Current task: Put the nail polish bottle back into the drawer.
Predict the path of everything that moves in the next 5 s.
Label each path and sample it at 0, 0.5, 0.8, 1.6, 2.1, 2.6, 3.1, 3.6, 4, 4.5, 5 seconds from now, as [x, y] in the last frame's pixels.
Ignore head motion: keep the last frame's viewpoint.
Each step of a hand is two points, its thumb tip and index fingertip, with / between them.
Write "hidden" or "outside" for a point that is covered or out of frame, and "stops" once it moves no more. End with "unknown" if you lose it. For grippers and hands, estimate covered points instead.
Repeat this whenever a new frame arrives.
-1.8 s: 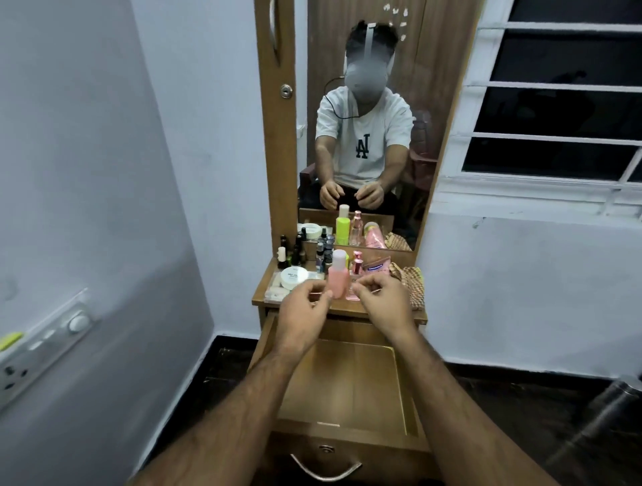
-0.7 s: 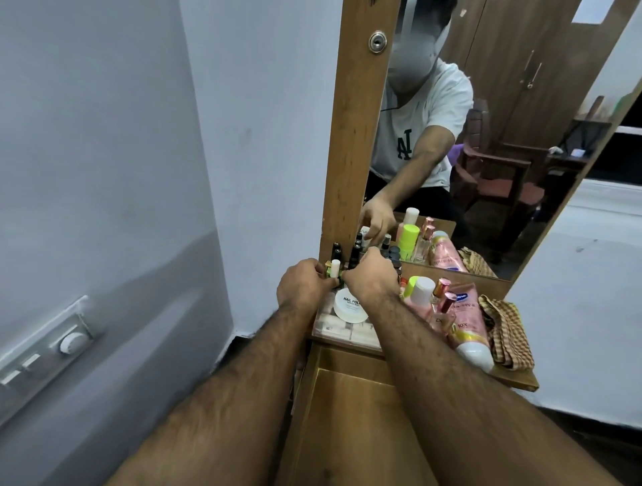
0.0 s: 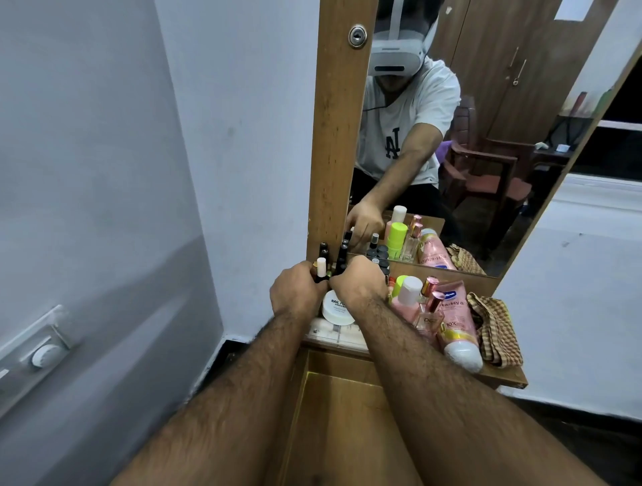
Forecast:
dark nail polish with white cap: [321, 272] [312, 257] [313, 270] [341, 392] [333, 378] [331, 379] [320, 372] stops
round nail polish with black cap: [340, 267] [345, 254] [358, 266] [382, 409] [364, 391] [353, 389] [334, 373] stops
left hand: [330, 276]/[317, 273] [317, 265]/[308, 256] [320, 279]/[308, 268] [344, 401]/[336, 393] [330, 386]/[331, 383] [324, 394]/[326, 385] [329, 397]/[334, 384] [331, 403]/[332, 380] [328, 384]/[328, 371] [304, 276]/[304, 266] [320, 281]/[315, 264]
right hand: [335, 276]/[343, 276] [336, 259]/[346, 259] [347, 272]/[357, 275] [380, 416]/[380, 414] [363, 394]/[365, 398] [349, 402]/[358, 397] [330, 385]/[336, 374] [333, 386]/[335, 374] [352, 389]/[355, 400] [351, 275]/[344, 274] [340, 267]/[339, 255]

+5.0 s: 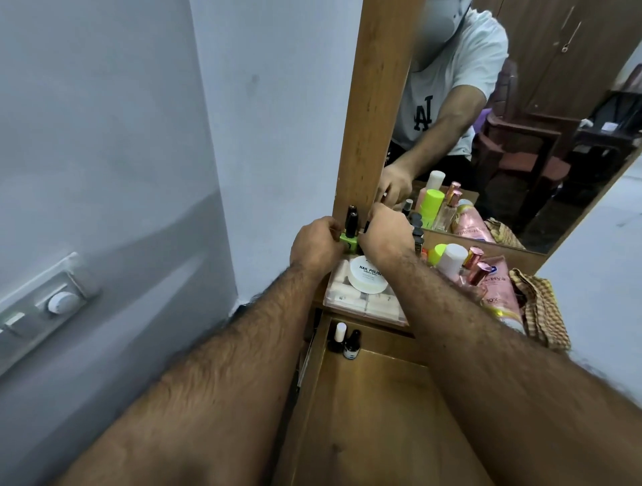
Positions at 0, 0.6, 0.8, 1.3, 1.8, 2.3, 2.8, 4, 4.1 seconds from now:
green nail polish: [349, 234] [351, 236] [348, 228] [368, 277] [377, 373] [363, 370] [354, 366] [336, 351] [337, 349]
dark nail polish with black cap: [367, 227] [370, 222] [371, 217] [412, 271] [398, 385] [383, 376] [371, 375] [352, 358] [355, 356]
left hand: [346, 246]/[341, 228] [350, 246]/[342, 234] [347, 238]/[339, 225] [366, 291]/[361, 276] [373, 384]/[370, 366] [351, 368]/[353, 354] [348, 378]/[348, 365] [357, 383]/[351, 359] [367, 386]/[359, 370]
right hand: [370, 232]/[368, 220] [376, 241]/[370, 235] [376, 233]/[371, 231] [400, 280]/[408, 280] [396, 393]/[390, 387] [382, 384]/[372, 378] [369, 387]/[367, 382] [357, 370]/[358, 367] [367, 372]/[361, 375]

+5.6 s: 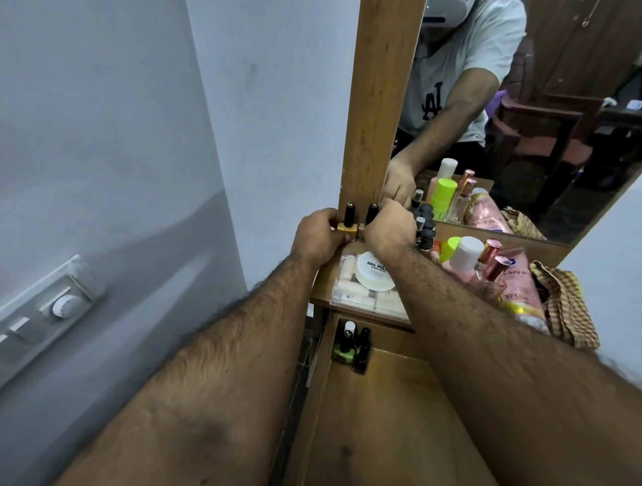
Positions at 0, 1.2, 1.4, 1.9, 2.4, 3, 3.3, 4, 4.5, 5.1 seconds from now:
mustard yellow nail polish: [347, 223] [399, 412] [392, 420] [385, 417] [388, 426] [374, 410] [374, 412] [365, 403] [341, 366] [343, 367]
beige nail polish: [370, 217] [445, 409] [434, 412] [429, 419] [430, 420] [430, 416] [428, 416] [437, 414] [437, 414] [431, 414]
left hand: [348, 236]/[342, 221] [394, 431]/[396, 405] [383, 435]/[390, 412] [377, 432]/[376, 391] [385, 434]/[383, 387] [372, 408]/[369, 379] [357, 395]/[343, 361] [324, 382]/[317, 366] [285, 338]/[313, 365] [330, 352]/[326, 359]
right hand: [373, 227]/[378, 217] [440, 418]/[452, 415] [432, 424]/[438, 415] [429, 431]/[431, 412] [427, 428]/[429, 415] [431, 426]/[431, 407] [427, 426]/[430, 406] [378, 407]/[370, 398] [352, 379]/[343, 372] [371, 376]/[372, 376]

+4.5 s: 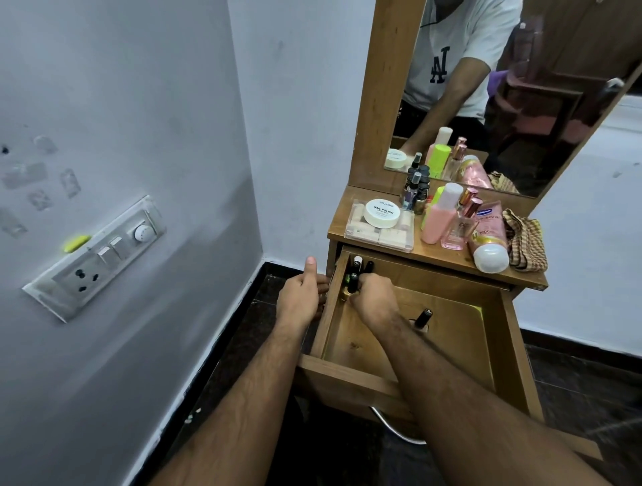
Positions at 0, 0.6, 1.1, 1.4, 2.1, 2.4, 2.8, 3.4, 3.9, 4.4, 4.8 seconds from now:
beige nail polish: [420, 322] [417, 322] [415, 323] [383, 303] [367, 293] stops
left hand: [311, 257]/[331, 279] [345, 261]/[342, 272] [349, 296]/[351, 284] [354, 296]/[348, 292] [356, 292]/[350, 285] [356, 291]/[351, 284] [364, 286]/[359, 271] [390, 277]/[385, 265] [395, 179]/[388, 169] [413, 193]/[403, 174] [417, 202]/[402, 184]
right hand: [358, 299]/[351, 294] [374, 288]/[374, 286] [408, 330]/[414, 322] [379, 311]/[386, 308] [367, 308]/[374, 305] [369, 308]/[376, 307] [419, 300]/[427, 300] [442, 295]/[449, 304] [461, 139]/[455, 137] [449, 170]/[442, 173] [429, 195]/[435, 195]

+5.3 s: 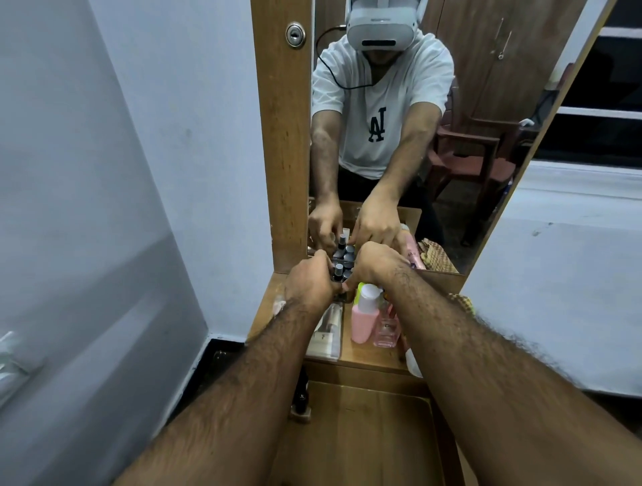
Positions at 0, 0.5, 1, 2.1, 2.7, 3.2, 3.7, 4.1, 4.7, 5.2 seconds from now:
small blue spray bottle: [338, 280] [337, 275] [321, 265] [346, 391] [342, 389] [335, 383] [326, 378] stops
small amber bottle with dark cap: [348, 287] [351, 273] [360, 244] [359, 394] [356, 392] [348, 383] [339, 380] [339, 379] [339, 386] [339, 386]
left hand: [346, 286]/[328, 271] [343, 284]/[331, 274] [331, 268]/[317, 256] [333, 393]/[340, 383] [344, 412]/[335, 407] [347, 422]/[337, 387] [340, 419]/[331, 383] [340, 421]/[330, 382] [335, 388]/[329, 375] [325, 271]/[323, 260]
right hand: [346, 289]/[362, 273] [349, 277]/[359, 272] [359, 246]/[379, 248] [358, 402]/[363, 405] [356, 398]/[358, 395] [351, 395]/[351, 382] [342, 390]/[342, 381] [341, 390]/[341, 383] [353, 384]/[353, 391] [371, 243]/[374, 246]

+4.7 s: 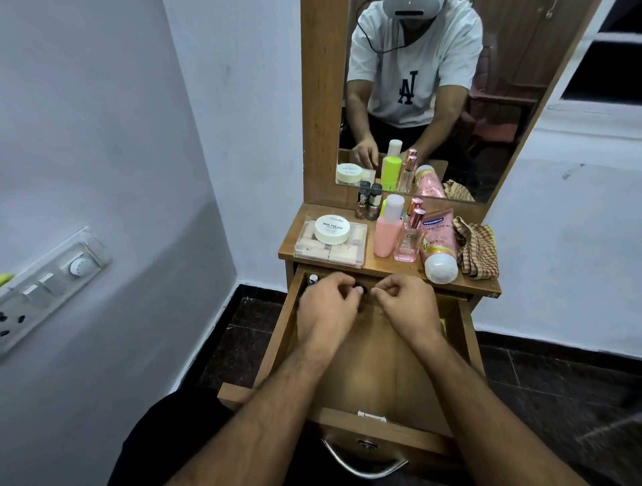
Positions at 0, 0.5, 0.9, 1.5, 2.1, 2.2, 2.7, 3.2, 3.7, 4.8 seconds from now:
small brownish vial with dark cap: [361, 204] [361, 204] [363, 204] [363, 206] [365, 180] [367, 171] [361, 272] [351, 321] [350, 324] [346, 304]
small clear vial with dark cap: [373, 206] [373, 206] [373, 206] [374, 209] [379, 175] [381, 163] [384, 265] [372, 323] [368, 326] [358, 307]
left hand: [359, 285]/[354, 277] [353, 190]/[351, 180] [365, 203]/[361, 189] [362, 212]/[363, 194] [367, 181]/[366, 164] [369, 169]/[367, 151] [371, 282]/[364, 257] [351, 327]/[354, 309] [346, 328]/[347, 309] [351, 324]/[355, 320]
right hand: [374, 289]/[374, 293] [398, 162]/[401, 165] [376, 200]/[381, 197] [372, 207]/[375, 196] [381, 163]/[381, 156] [384, 149]/[383, 140] [390, 265]/[386, 253] [375, 325]/[370, 317] [371, 332]/[367, 322] [358, 321]/[360, 318]

